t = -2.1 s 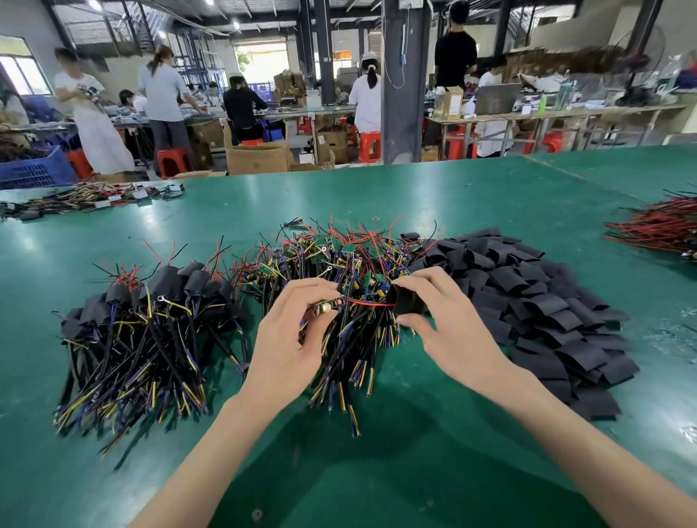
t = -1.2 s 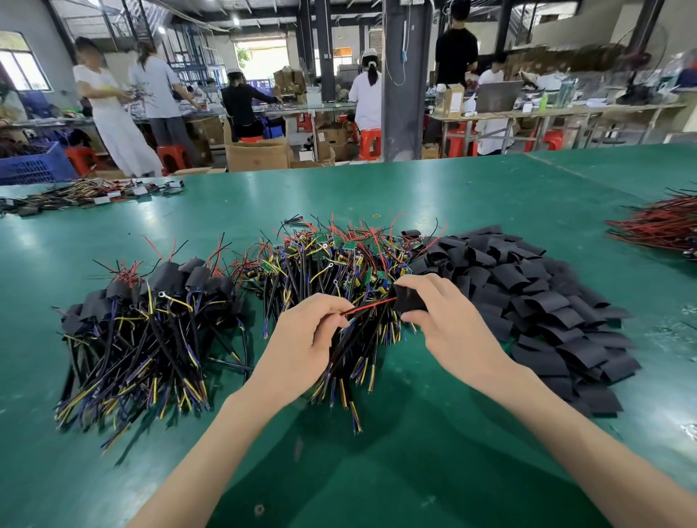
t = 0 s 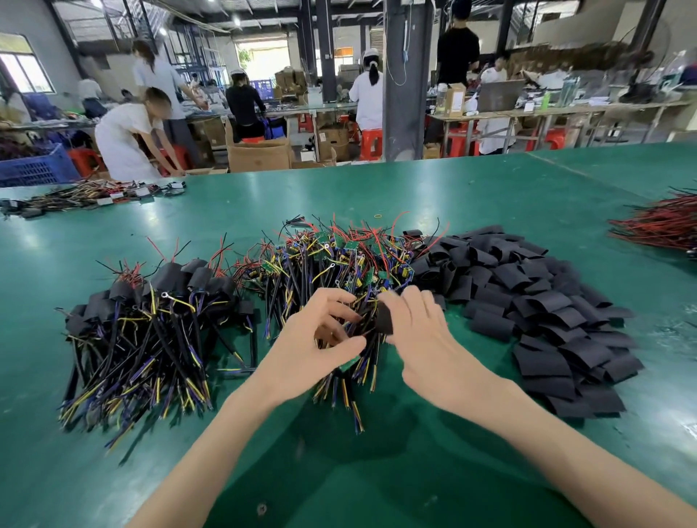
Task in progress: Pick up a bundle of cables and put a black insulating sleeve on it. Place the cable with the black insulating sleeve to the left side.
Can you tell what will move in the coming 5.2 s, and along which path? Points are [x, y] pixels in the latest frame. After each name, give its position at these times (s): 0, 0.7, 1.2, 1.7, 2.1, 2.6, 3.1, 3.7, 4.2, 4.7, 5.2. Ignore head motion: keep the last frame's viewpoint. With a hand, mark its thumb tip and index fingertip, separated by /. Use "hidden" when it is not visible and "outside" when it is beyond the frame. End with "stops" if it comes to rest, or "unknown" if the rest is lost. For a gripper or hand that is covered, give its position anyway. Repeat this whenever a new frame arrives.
black cable bundle with circuit board and red lead: [354, 322] [350, 314] [356, 314] [360, 325] [357, 330] [354, 337] [213, 247] [181, 286] [184, 292] stops
black insulating sleeve: [384, 318] [401, 309] [383, 317] [384, 326] [376, 330] [374, 337] [235, 236] [186, 274] stops
black cable bundle with circuit board and red lead: hidden hidden hidden hidden hidden hidden hidden hidden hidden [307, 236] [312, 213]
left hand: [360, 341]/[357, 303] [354, 323]/[360, 298] [348, 312]/[352, 318] [356, 325]/[358, 336] [358, 330]/[352, 330] [356, 335]/[351, 341] [218, 260]/[210, 236] [223, 313]/[216, 286] [299, 245]/[291, 241] [296, 243]/[292, 240] [315, 223]/[316, 199]
right hand: [410, 356]/[386, 302] [401, 320]/[387, 286] [386, 328]/[369, 298] [384, 336]/[367, 306] [373, 342]/[363, 311] [374, 342]/[362, 316] [398, 305]/[399, 264] [443, 301]/[441, 273] [432, 312]/[435, 297] [459, 313]/[456, 297] [458, 323]/[467, 302]

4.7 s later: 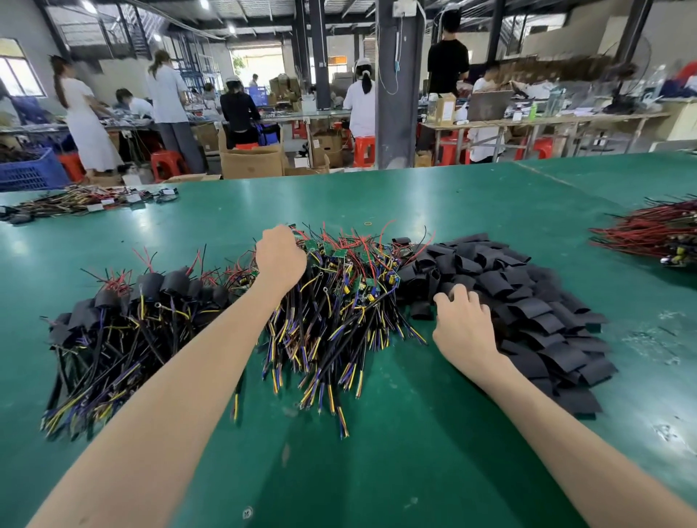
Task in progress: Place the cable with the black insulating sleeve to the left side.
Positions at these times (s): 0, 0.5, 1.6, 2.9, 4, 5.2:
black cable bundle with circuit board and red lead: [296, 244] [300, 222] [279, 286] [310, 303] [342, 325] [336, 329]
black insulating sleeve: hidden hidden [408, 305] [389, 307] [368, 325] [359, 327]
left hand: [286, 251]/[281, 248] [303, 233]/[305, 209] [269, 292]/[277, 279] [305, 308]/[311, 293] [335, 329]/[343, 313] [337, 331]/[340, 334]
right hand: [444, 320]/[442, 304] [444, 330]/[452, 309] [408, 318]/[402, 291] [393, 325]/[380, 295] [369, 334]/[357, 306] [362, 344]/[355, 315]

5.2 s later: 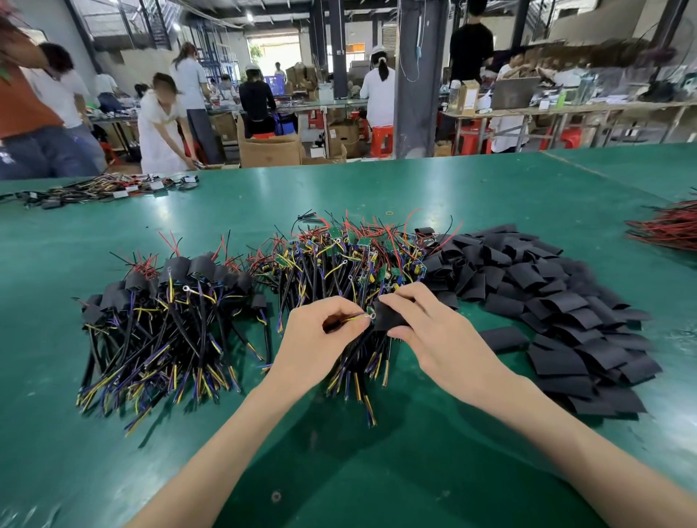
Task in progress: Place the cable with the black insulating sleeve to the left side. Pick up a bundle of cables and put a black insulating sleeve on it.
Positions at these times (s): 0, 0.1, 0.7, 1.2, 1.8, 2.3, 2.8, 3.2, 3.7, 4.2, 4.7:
black cable bundle with circuit board and red lead: [365, 317] [364, 318] [360, 318] [174, 274] [178, 284] stops
black insulating sleeve: [388, 316] [387, 317] [379, 315] [179, 261] [183, 266] stops
black cable bundle with circuit board and red lead: hidden hidden hidden hidden hidden [368, 230] [372, 208] [350, 147] [329, 285] [320, 287] [326, 290]
black insulating sleeve: [504, 340] [504, 340] [504, 340] hidden hidden [473, 331] [473, 329] [472, 320] [439, 302] [428, 303] [419, 305]
left hand: [365, 318]/[369, 322] [365, 320]/[368, 323] [356, 319]/[357, 316] [190, 303]/[190, 269] [348, 226]/[347, 227] [374, 231]/[367, 237] [373, 208]/[367, 195] [334, 136]/[357, 119] [337, 276]/[326, 283] [326, 274]/[317, 279] [331, 282]/[318, 282]
right hand: [389, 333]/[383, 303] [390, 335]/[382, 304] [388, 329]/[375, 296] [435, 310]/[443, 269] [470, 337]/[457, 315] [483, 331]/[466, 319] [478, 335]/[473, 327] [475, 329]/[473, 315] [438, 316]/[429, 284] [435, 318]/[414, 288] [425, 319]/[403, 290]

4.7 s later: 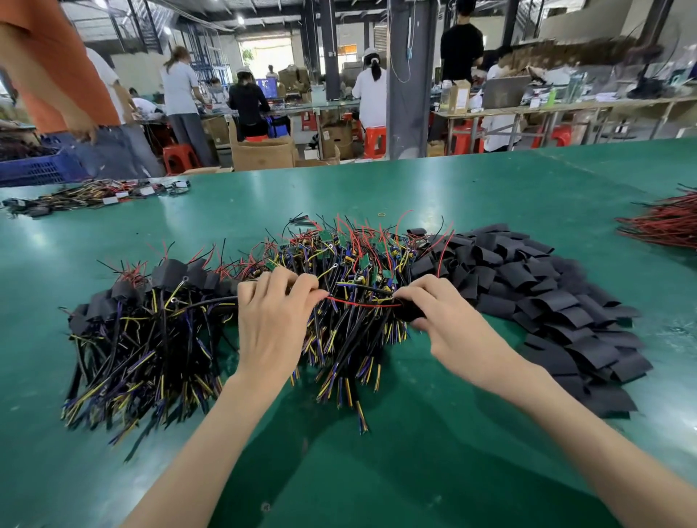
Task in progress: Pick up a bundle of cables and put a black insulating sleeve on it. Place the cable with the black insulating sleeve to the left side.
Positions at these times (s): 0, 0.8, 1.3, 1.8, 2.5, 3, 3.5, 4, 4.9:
black cable bundle with circuit board and red lead: [316, 295] [343, 307] [363, 316] [365, 325] [364, 327] [275, 268] [199, 290] [205, 295] [205, 295]
black insulating sleeve: [407, 308] [415, 305] [388, 321] [390, 325] [387, 327] [284, 249] [203, 275] [208, 278] [208, 278]
left hand: [321, 286]/[308, 287] [355, 315]/[341, 295] [372, 322]/[362, 308] [371, 332]/[368, 313] [359, 324]/[365, 323] [273, 267]/[268, 252] [193, 295]/[186, 273] [446, 281]/[427, 273] [315, 283]/[337, 248]
right hand: [416, 322]/[393, 293] [435, 327]/[411, 296] [384, 335]/[375, 297] [384, 338]/[376, 308] [384, 344]/[374, 315] [390, 319]/[398, 261] [472, 318]/[478, 290] [504, 305]/[518, 287] [464, 313]/[455, 286]

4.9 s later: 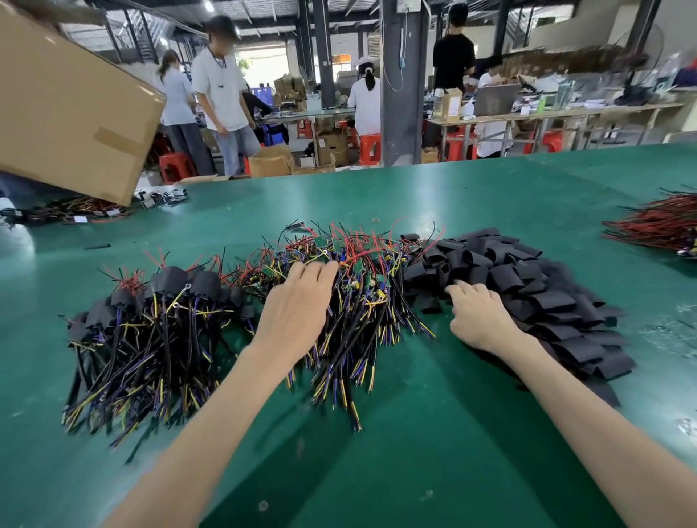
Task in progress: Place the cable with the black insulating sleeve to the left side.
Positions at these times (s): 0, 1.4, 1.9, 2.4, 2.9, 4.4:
black cable bundle with circuit board and red lead: [325, 270] [328, 310] [327, 309] [345, 317] [331, 306] [364, 319]
black insulating sleeve: hidden [418, 301] [424, 293] [400, 307] [415, 302] [394, 311]
left hand: [310, 288]/[331, 254] [334, 312]/[338, 303] [332, 312]/[336, 302] [352, 319]/[353, 312] [329, 319]/[340, 298] [349, 334]/[336, 306]
right hand: [456, 316]/[447, 289] [416, 312]/[413, 290] [421, 304]/[413, 281] [405, 329]/[397, 300] [411, 312]/[397, 287] [394, 323]/[385, 297]

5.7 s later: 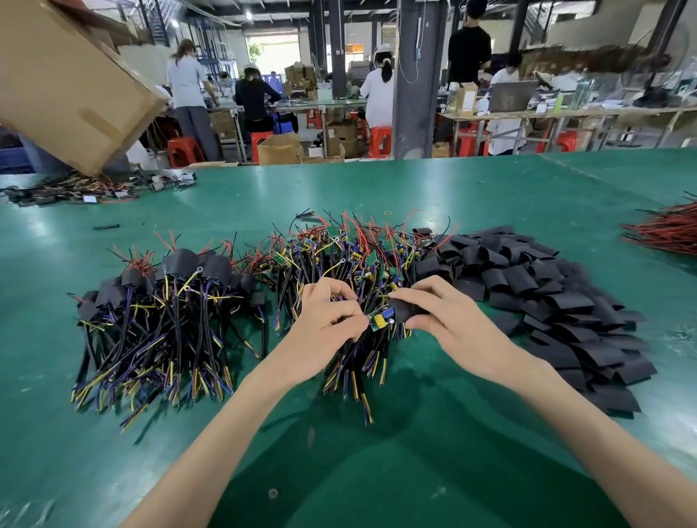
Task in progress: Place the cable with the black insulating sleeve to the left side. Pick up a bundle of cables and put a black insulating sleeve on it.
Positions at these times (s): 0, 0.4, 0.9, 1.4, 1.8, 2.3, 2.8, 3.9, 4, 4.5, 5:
black cable bundle with circuit board and red lead: [379, 320] [378, 325] [379, 333] [374, 324] [371, 322] [364, 333] [313, 285] [206, 281] stops
black insulating sleeve: [405, 309] [406, 318] [408, 326] [403, 316] [399, 316] [385, 330] [335, 272] [206, 262] stops
black cable bundle with circuit board and red lead: hidden hidden hidden hidden hidden hidden hidden hidden [329, 243] [314, 233] [316, 209]
black insulating sleeve: [504, 323] [504, 323] [504, 323] [504, 323] [504, 323] [504, 323] [504, 323] [457, 326] [455, 328] [452, 330] [461, 304]
left hand: [364, 321]/[351, 343] [360, 326]/[348, 346] [363, 333]/[344, 348] [354, 328]/[349, 344] [350, 324]/[349, 338] [363, 333]/[362, 349] [314, 282]/[317, 292] [331, 238]/[319, 235] [334, 242]/[325, 242] [312, 234]/[313, 234] [328, 216]/[328, 208]
right hand: [406, 318]/[390, 292] [405, 329]/[386, 306] [407, 342]/[389, 315] [401, 327]/[385, 301] [398, 328]/[383, 303] [388, 336]/[374, 308] [398, 314]/[394, 269] [474, 334]/[450, 317] [466, 337]/[452, 318] [450, 343]/[453, 322] [449, 319]/[458, 294]

